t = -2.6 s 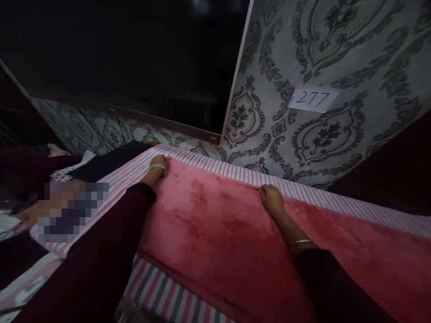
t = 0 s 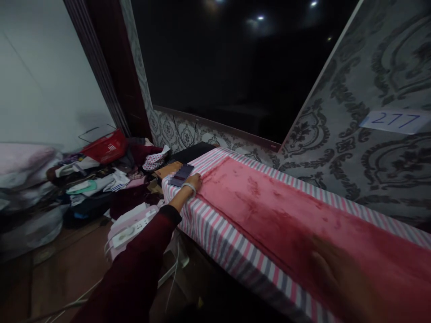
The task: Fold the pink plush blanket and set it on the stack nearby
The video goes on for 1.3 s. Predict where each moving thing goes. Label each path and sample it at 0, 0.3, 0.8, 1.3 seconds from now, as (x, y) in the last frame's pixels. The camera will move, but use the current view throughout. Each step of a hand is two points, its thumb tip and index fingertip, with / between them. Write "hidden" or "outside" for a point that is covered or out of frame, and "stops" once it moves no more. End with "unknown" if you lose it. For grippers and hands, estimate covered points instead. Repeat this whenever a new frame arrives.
pink plush blanket: (330, 240) (317, 229) stops
left hand: (202, 180)/(201, 179) (205, 181)/(205, 173) (225, 194)/(223, 179) (227, 197)/(223, 179)
right hand: (315, 254)/(306, 234) (270, 233)/(267, 216) (248, 212)/(245, 198) (231, 174)/(230, 167)

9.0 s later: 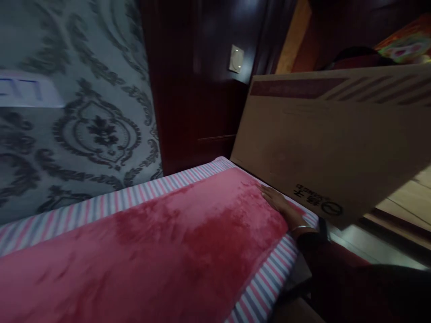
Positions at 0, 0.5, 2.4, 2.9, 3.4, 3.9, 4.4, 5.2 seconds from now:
pink plush blanket: (141, 256) (141, 256) (141, 256) (141, 256) (130, 300) (171, 257) (159, 275) (158, 282)
right hand: (263, 194)/(256, 188) (181, 211)/(177, 198) unknown

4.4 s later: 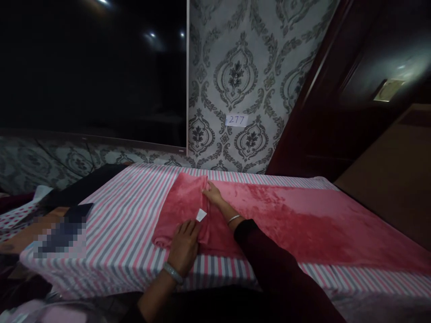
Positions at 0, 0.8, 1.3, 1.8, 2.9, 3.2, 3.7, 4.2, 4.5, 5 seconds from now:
left hand: (192, 241)/(202, 225) (216, 243)/(227, 228) (226, 249)/(233, 232) (203, 228)/(203, 210) (204, 190)/(200, 182) (205, 190)/(201, 182) (200, 213)/(200, 200) (200, 220)/(200, 204) (200, 236)/(204, 221) (212, 218)/(215, 212)
right hand: (203, 190)/(205, 180) (223, 190)/(222, 180) (229, 195)/(228, 185) (206, 191)/(210, 180) (210, 189)/(214, 182) (214, 190)/(216, 183) (203, 213)/(203, 200) (213, 224)/(213, 210) (210, 251)/(209, 230) (234, 250)/(229, 230)

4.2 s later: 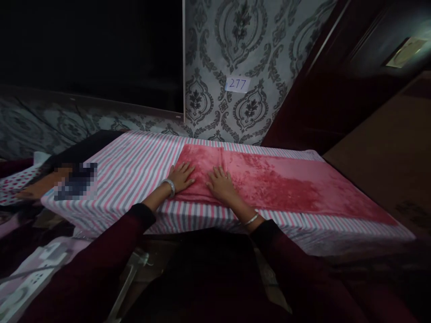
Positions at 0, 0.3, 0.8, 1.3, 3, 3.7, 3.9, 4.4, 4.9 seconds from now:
left hand: (195, 180)/(195, 167) (195, 192)/(198, 182) (206, 178)/(209, 174) (233, 160)/(233, 151) (226, 154)/(224, 157) (205, 156)/(200, 148) (206, 156)/(200, 148) (203, 177)/(202, 165) (203, 175)/(202, 163)
right hand: (206, 183)/(206, 172) (203, 202)/(202, 188) (223, 201)/(220, 187) (292, 183)/(295, 175) (230, 187)/(229, 175) (210, 159)/(216, 152) (212, 158)/(216, 151) (203, 178)/(207, 166) (214, 198)/(215, 185)

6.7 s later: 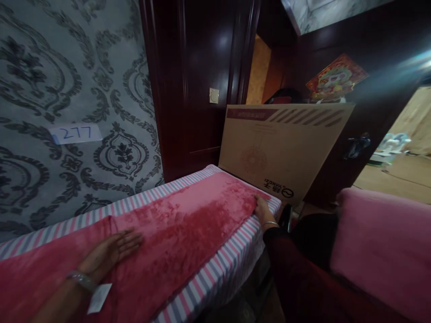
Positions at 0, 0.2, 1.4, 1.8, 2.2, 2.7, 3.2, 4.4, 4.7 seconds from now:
pink plush blanket: hidden (152, 245) (135, 267) (134, 269) (136, 267) (121, 264) stops
left hand: (126, 232)/(135, 230) (140, 228)/(146, 224) unknown

